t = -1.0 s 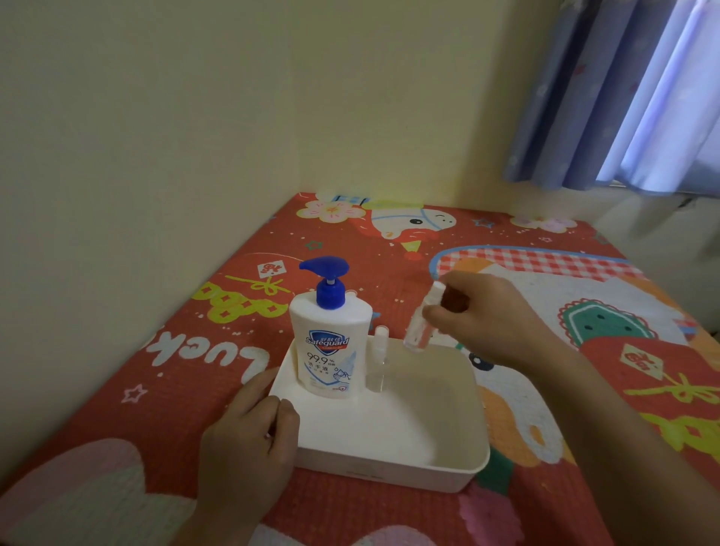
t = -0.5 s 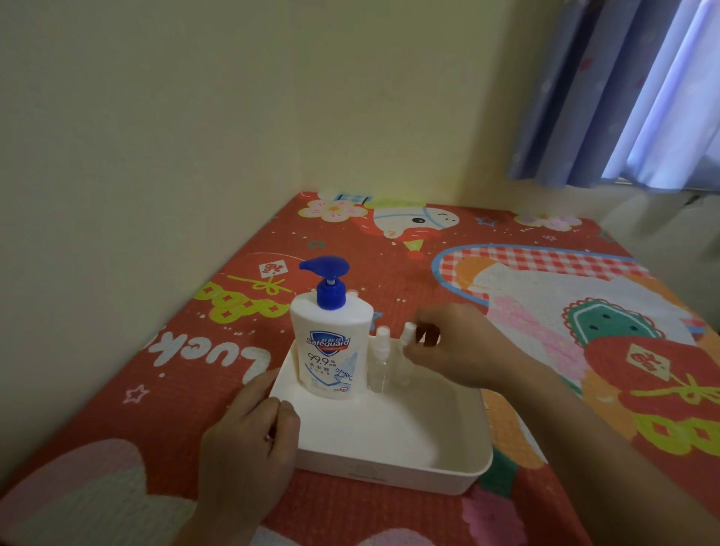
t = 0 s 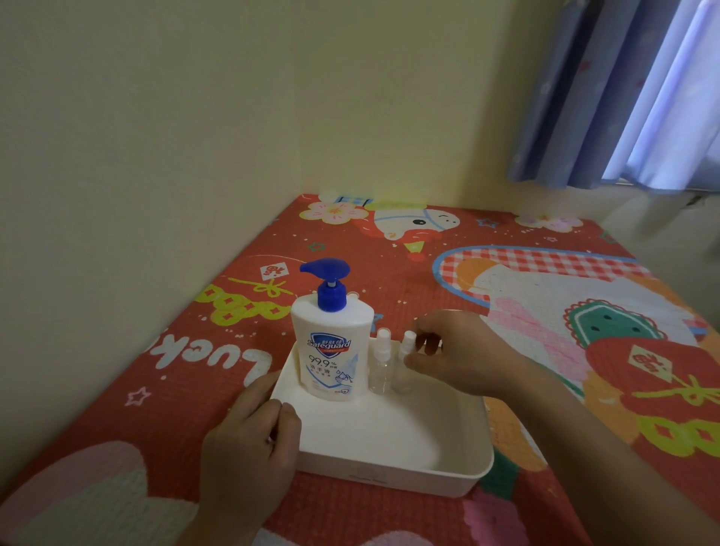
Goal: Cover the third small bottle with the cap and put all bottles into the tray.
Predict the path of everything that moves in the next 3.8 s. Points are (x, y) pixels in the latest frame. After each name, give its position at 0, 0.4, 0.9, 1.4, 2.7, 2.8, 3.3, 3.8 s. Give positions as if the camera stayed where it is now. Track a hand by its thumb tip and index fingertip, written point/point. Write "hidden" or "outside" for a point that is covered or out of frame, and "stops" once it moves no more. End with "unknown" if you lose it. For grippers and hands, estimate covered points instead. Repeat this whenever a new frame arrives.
small clear spray bottle: hidden hidden (356, 296) (380, 286) (425, 365) stops
white plastic tray: (388, 419) (388, 419) (388, 419) (388, 419) (388, 419) (388, 419) (388, 419) (416, 390)
left hand: (287, 402)/(288, 423) (288, 399)/(295, 395) (284, 380)/(294, 347) (278, 378)/(287, 346) (276, 377)/(286, 347) (277, 379)/(286, 348) (279, 379)/(288, 347) (316, 358)/(327, 328)
right hand: (404, 352)/(409, 351) (412, 303)/(397, 294) (358, 307)/(348, 292) (380, 283)/(390, 285) (423, 359)/(421, 341) (423, 358)/(424, 343) (466, 371)/(471, 375) (493, 349)/(508, 390)

